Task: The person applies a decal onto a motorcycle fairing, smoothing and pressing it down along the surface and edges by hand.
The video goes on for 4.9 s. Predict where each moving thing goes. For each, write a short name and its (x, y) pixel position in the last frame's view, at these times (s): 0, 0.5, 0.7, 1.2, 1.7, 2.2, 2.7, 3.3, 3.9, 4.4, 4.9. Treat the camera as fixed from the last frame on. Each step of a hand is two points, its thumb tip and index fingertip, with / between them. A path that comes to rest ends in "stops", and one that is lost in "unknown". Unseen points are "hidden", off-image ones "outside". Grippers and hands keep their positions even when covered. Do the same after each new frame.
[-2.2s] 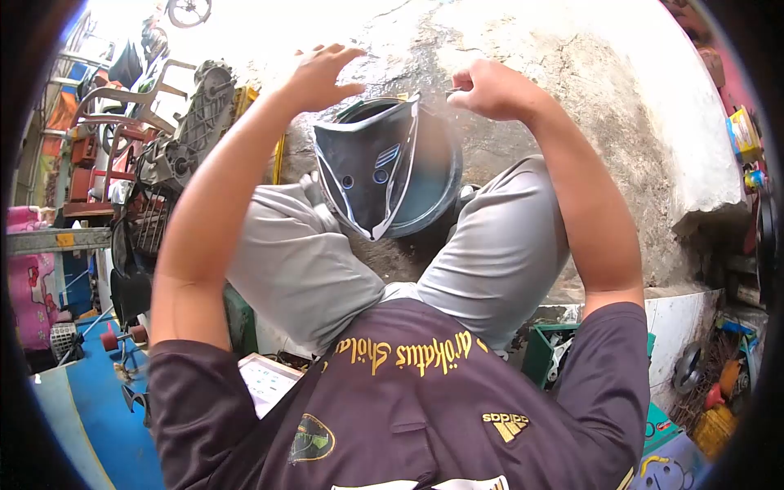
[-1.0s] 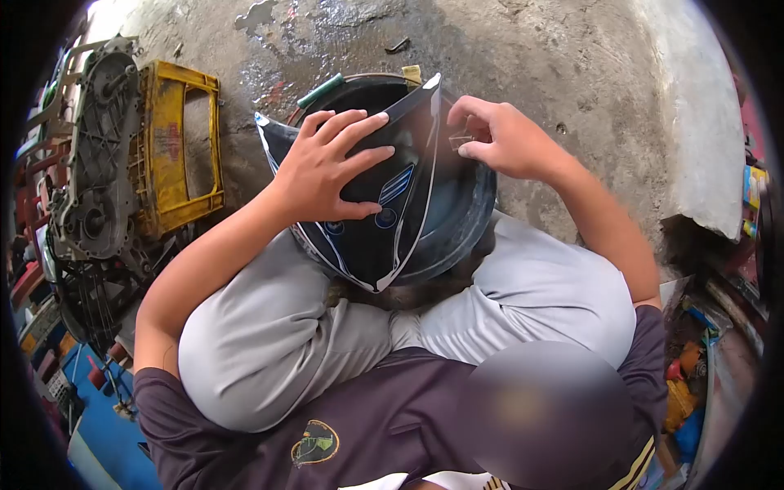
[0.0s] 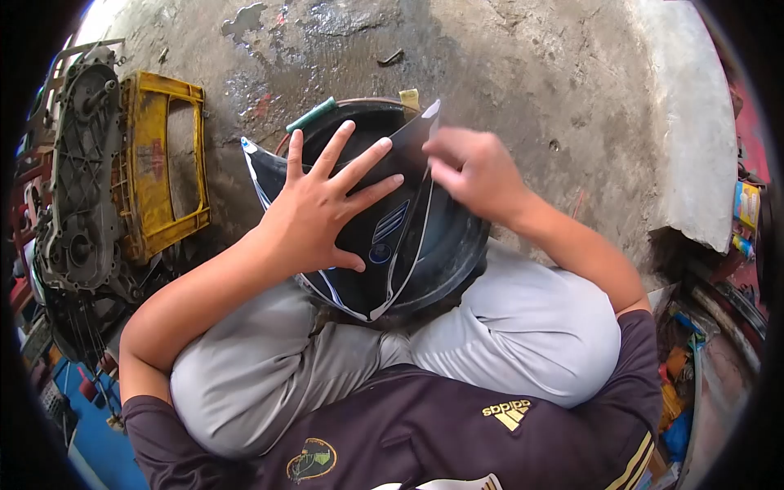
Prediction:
right hand: (432, 170)/(430, 158) (428, 195)/(424, 181) (428, 195)/(425, 181) (433, 178)/(439, 169) (435, 200)/(431, 194) (437, 191)/(429, 186) (436, 176)/(434, 163) (437, 163)/(432, 156) (444, 162)/(436, 159) (442, 182)/(435, 183) (456, 137)/(453, 128)

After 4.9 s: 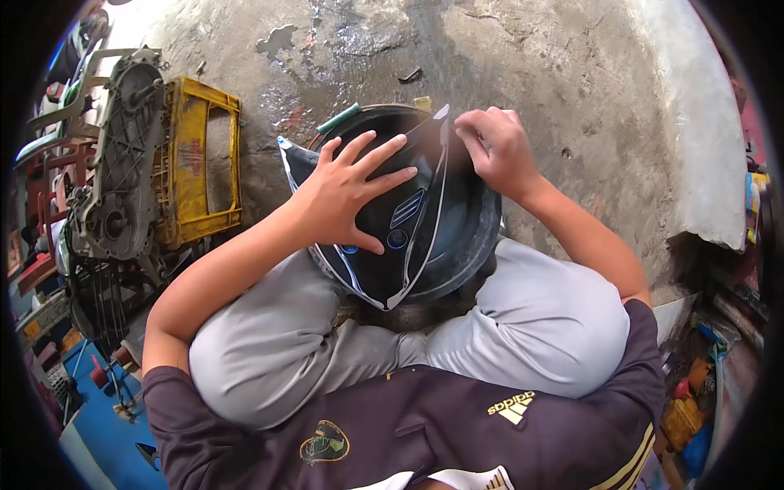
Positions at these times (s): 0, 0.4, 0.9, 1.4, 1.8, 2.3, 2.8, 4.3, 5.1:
black motorcycle fairing panel with blue markings: (377, 208) (376, 226) (383, 247) (392, 274) (373, 239) (366, 236) (366, 226) (371, 219) (372, 219)
small dark folded piece of sandpaper: (458, 126) (559, 122) hidden hidden hidden hidden hidden hidden hidden
left hand: (371, 246)/(414, 173) (357, 215)/(407, 146) (384, 195)/(384, 105) (410, 243)/(408, 145) (371, 208)/(364, 124) (361, 251)/(385, 161) (367, 286)/(381, 187) (382, 289)/(386, 184) (399, 260)/(397, 163)
right hand: (463, 132)/(459, 124) (562, 130)/(552, 112) (556, 258)/(543, 236) (556, 201)/(551, 191) (550, 205)/(544, 190) (495, 154)/(493, 130) (458, 112)/(458, 99) (441, 114)/(440, 103) (447, 113)/(442, 100)

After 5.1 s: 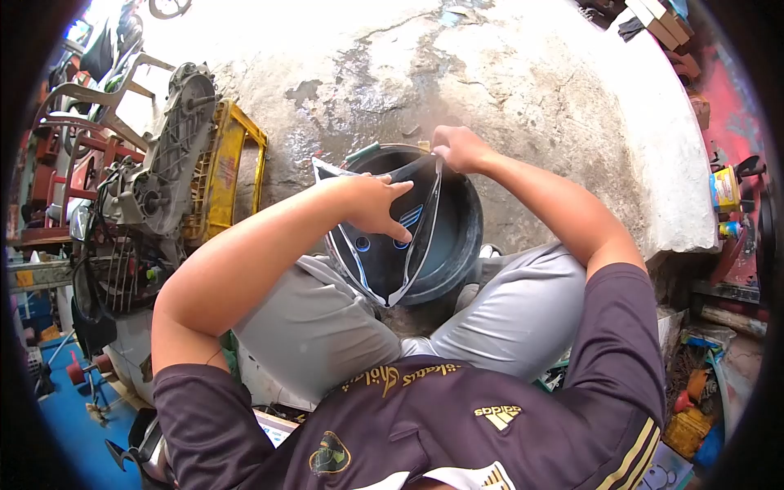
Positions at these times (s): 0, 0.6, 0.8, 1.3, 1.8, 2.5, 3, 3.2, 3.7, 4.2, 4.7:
small dark folded piece of sandpaper: hidden hidden hidden (478, 160) (497, 160) (440, 193) (425, 219) (415, 243) (421, 231) (413, 258) (419, 237)
left hand: (406, 242)/(405, 179) (404, 231)/(399, 175) (398, 237)/(400, 180) (430, 236)/(429, 187) (409, 216)/(386, 171) (412, 203)/(386, 169) (402, 198)/(386, 171) (395, 196)/(387, 173) (390, 194)/(373, 169) (391, 194)/(354, 172) (394, 195)/(354, 173)
right hand: (440, 150)/(436, 142) (468, 144)/(462, 139) (467, 152)/(460, 147) (487, 165)/(479, 163) (495, 165)/(495, 161) (439, 196)/(440, 192) (427, 221)/(430, 221) (420, 241)/(424, 239) (419, 239)/(426, 239) (416, 257)/(422, 255) (416, 245)/(423, 244)

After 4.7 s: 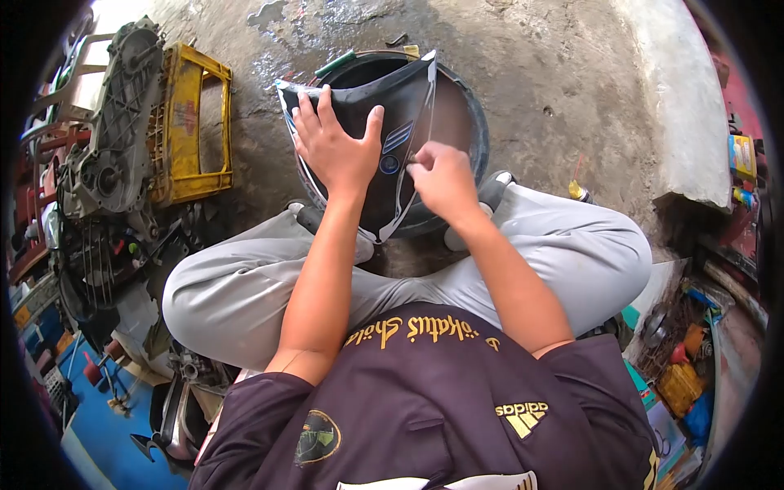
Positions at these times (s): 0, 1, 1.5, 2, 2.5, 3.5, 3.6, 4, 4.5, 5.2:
small dark folded piece of sandpaper: (413, 159) (406, 177) (417, 157) (406, 177) (410, 165) (408, 175) (407, 175) (412, 165) (415, 158) (410, 170)

